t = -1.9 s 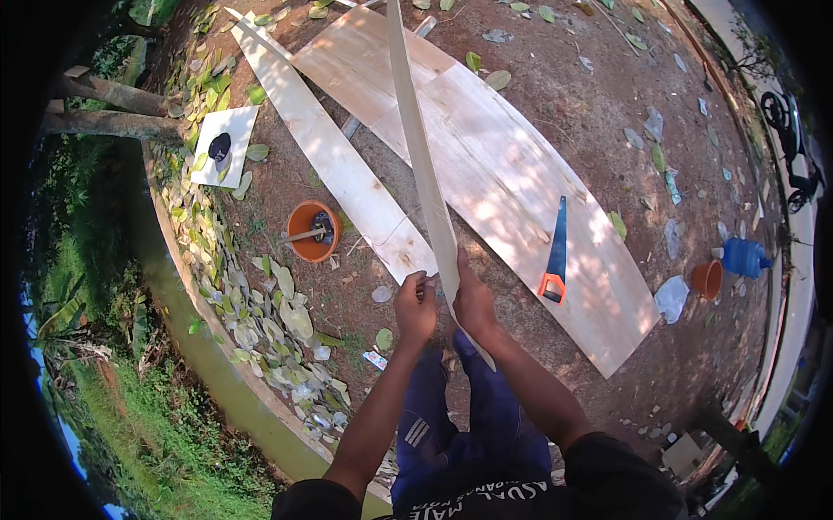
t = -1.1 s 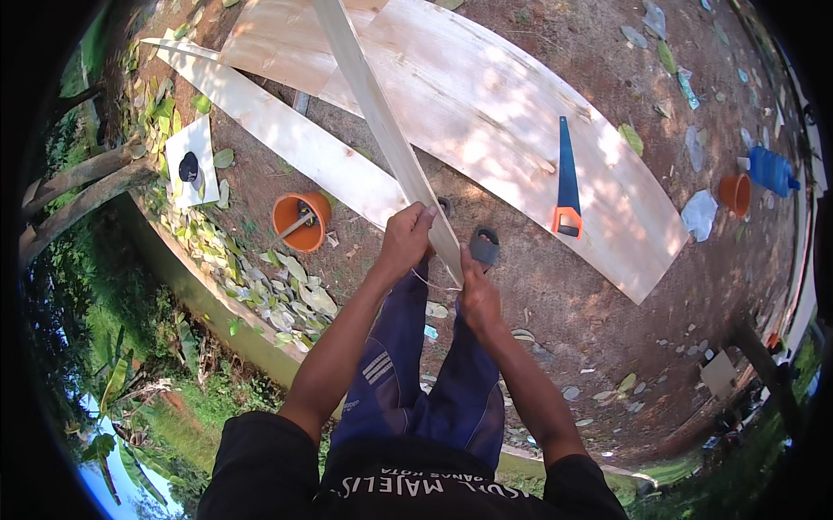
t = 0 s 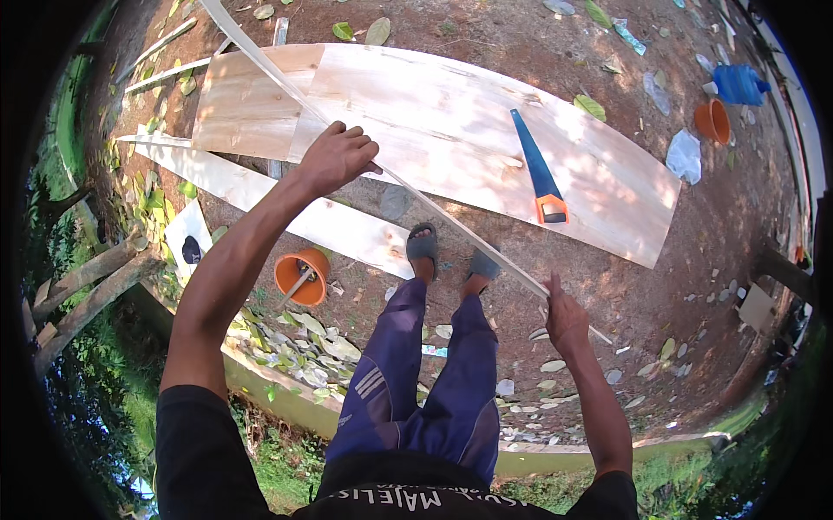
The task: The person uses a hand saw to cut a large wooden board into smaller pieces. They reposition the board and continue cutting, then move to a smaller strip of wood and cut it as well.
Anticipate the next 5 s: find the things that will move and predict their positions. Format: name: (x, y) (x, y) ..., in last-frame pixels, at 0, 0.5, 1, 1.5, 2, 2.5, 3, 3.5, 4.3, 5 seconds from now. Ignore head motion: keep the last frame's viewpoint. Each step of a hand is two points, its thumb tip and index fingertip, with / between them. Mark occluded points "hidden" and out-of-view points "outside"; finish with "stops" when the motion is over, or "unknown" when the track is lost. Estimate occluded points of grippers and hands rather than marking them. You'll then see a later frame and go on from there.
large pale plywood sheet with knots: (377, 166) (431, 144) (444, 151) (455, 136) (460, 128) (453, 126) (444, 119) (429, 114) (408, 111) (391, 97)
left hand: (374, 170)/(367, 159) (583, 260)/(580, 256) (595, 289)/(594, 271) (472, 156)/(464, 165) (451, 130)/(451, 140) (445, 114)/(448, 128) (399, 86)/(389, 99) (378, 74)/(375, 94) (330, 74)/(331, 88) (324, 55)/(332, 66)
right hand: (555, 306)/(552, 275) (600, 274)/(609, 243) (495, 195)/(490, 182) (511, 182)/(508, 169) (523, 171)/(522, 157) (522, 174)/(519, 157) (523, 176)/(521, 161) (520, 180)/(518, 165) (519, 183)/(516, 171) (524, 185)/(522, 172)

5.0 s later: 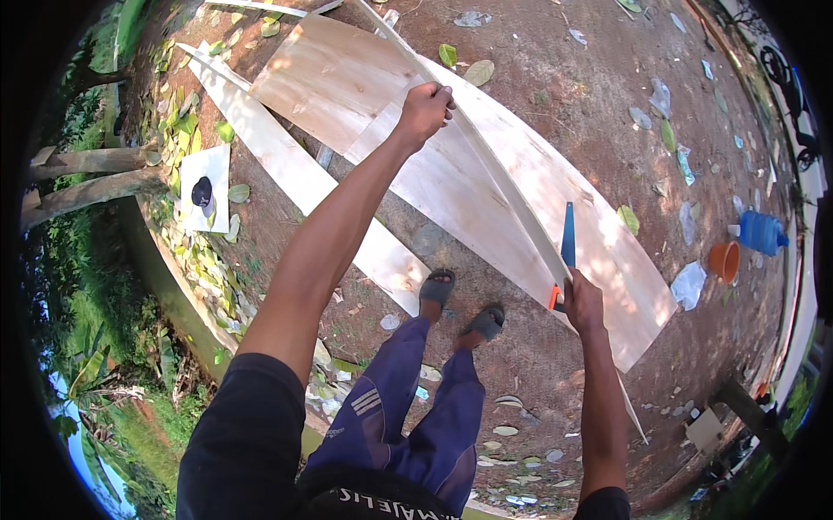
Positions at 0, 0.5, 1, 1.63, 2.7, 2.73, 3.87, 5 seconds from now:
large pale plywood sheet with knots: (479, 149) (459, 127) (457, 143) (457, 129) (472, 209) (473, 209) (670, 359) (670, 359)
left hand: (452, 88)/(451, 101) (409, 54)/(412, 69) (375, 52)/(370, 69) (375, 32)/(370, 53) (375, 126)/(372, 133) (370, 129)/(367, 135) (337, 244)/(353, 254) (339, 318)/(343, 320)
right hand: (567, 282)/(569, 270) (566, 285)/(568, 273) (564, 288)/(564, 274) (560, 293)/(561, 277) (503, 322)/(509, 303) (499, 323)/(507, 304) (491, 399)/(487, 402) (580, 365)/(573, 354)

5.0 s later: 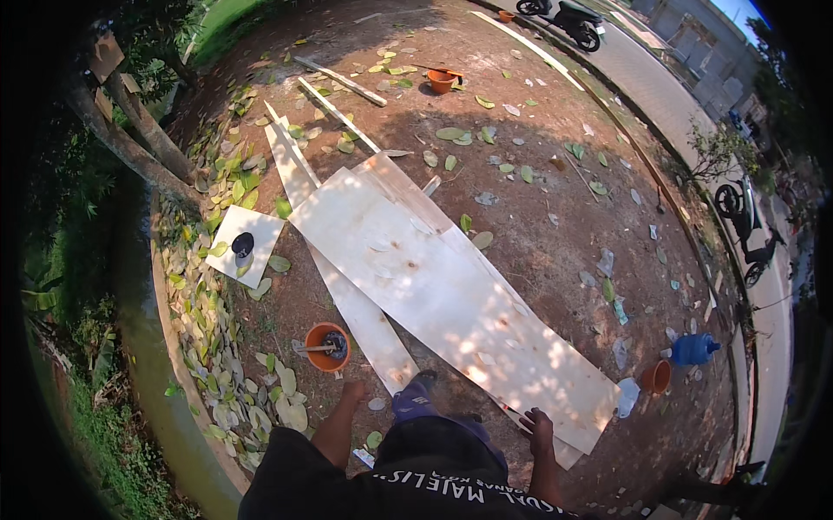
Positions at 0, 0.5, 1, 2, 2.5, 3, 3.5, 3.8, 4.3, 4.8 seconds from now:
left hand: (365, 378)/(364, 382) (410, 362)/(402, 366) (553, 420)/(545, 415) (594, 456)/(584, 455) (573, 436)/(567, 436) (578, 499)/(573, 499) outside outside stops
right hand: (534, 409)/(528, 410) (504, 480)/(500, 481) outside outside (593, 511)/(587, 513) (665, 456)/(663, 455) (650, 442)/(648, 441) (651, 456)/(648, 452) (655, 472)/(655, 469) (655, 461)/(652, 459)

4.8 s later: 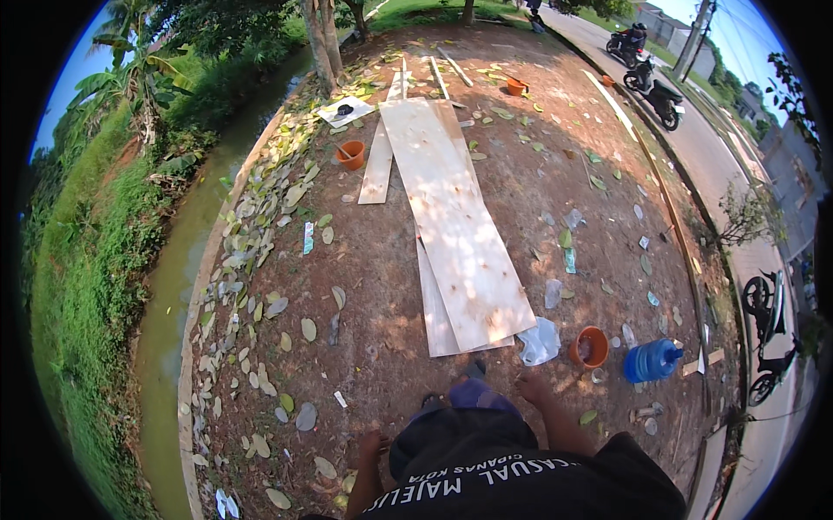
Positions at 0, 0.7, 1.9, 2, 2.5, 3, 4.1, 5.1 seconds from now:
large pale plywood sheet with knots: (452, 221) (452, 221) (452, 221) (452, 221) (452, 221) (470, 286) (457, 312) (464, 318)
left hand: (379, 429)/(383, 432) (378, 435)/(383, 438) (391, 417)/(393, 421) (398, 412)/(398, 415) (436, 385)/(432, 393) (456, 337)/(437, 328) (404, 360)/(409, 365) (410, 358)/(418, 360)
right hand: (516, 384)/(515, 386) (514, 406)/(515, 409) (524, 407)/(524, 412) (530, 404)/(530, 410) (529, 370)/(533, 372) (520, 318)/(534, 314) (513, 342)/(511, 348) (521, 337)/(521, 351)

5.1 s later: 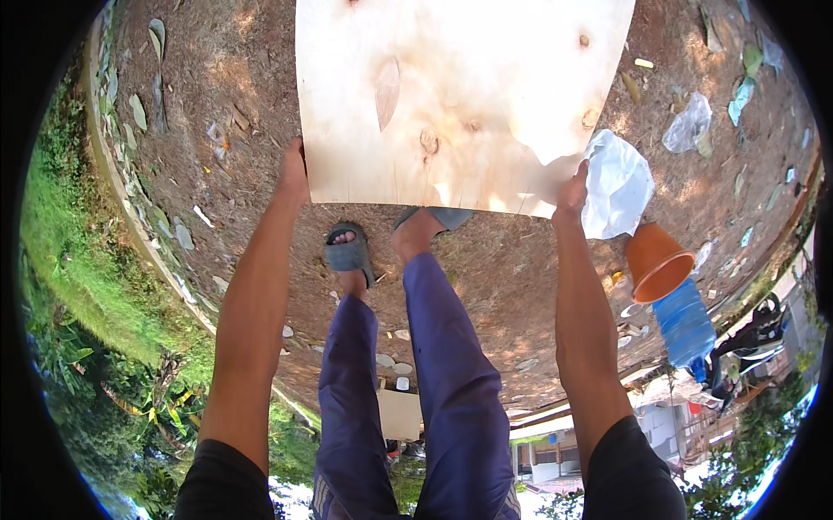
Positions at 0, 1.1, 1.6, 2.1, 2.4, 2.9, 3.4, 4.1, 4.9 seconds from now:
left hand: (302, 136)/(324, 134) (84, 352)/(135, 324) unknown
right hand: (589, 162)/(570, 173) (721, 413)/(689, 363) unknown

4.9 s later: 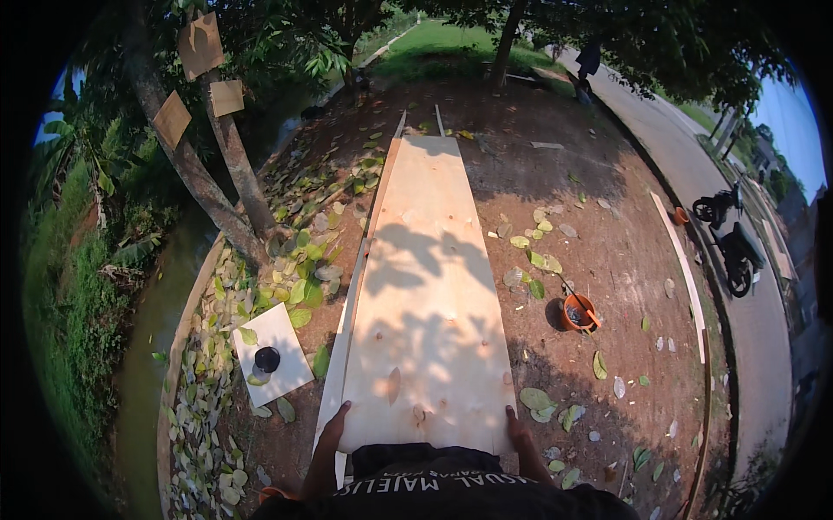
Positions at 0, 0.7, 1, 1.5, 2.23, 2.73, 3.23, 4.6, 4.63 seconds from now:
large pale plywood sheet with knots: (424, 273) (438, 253) (427, 276) (407, 323) (428, 349) (435, 354) (427, 397) (421, 372) (423, 371)
pinkish plywood panel with protruding battens: (383, 188) (394, 177) (382, 192) (369, 236) (388, 288) (420, 207) stops
left hand: (347, 405)/(359, 414) (370, 374)/(375, 381) (355, 393)/(359, 397) (356, 433)/(354, 436) (378, 435)/(376, 436) (388, 462)/(389, 460) outside (353, 473)/(358, 472) (358, 470)/(363, 469)
right hand: (502, 421)/(513, 413) (519, 382)/(523, 386) (515, 391)/(517, 404) (485, 434)/(485, 441) (490, 435)/(492, 441) (504, 455)/(510, 457) (516, 516)/(520, 519) (514, 473)/(518, 476) (519, 468)/(522, 471)

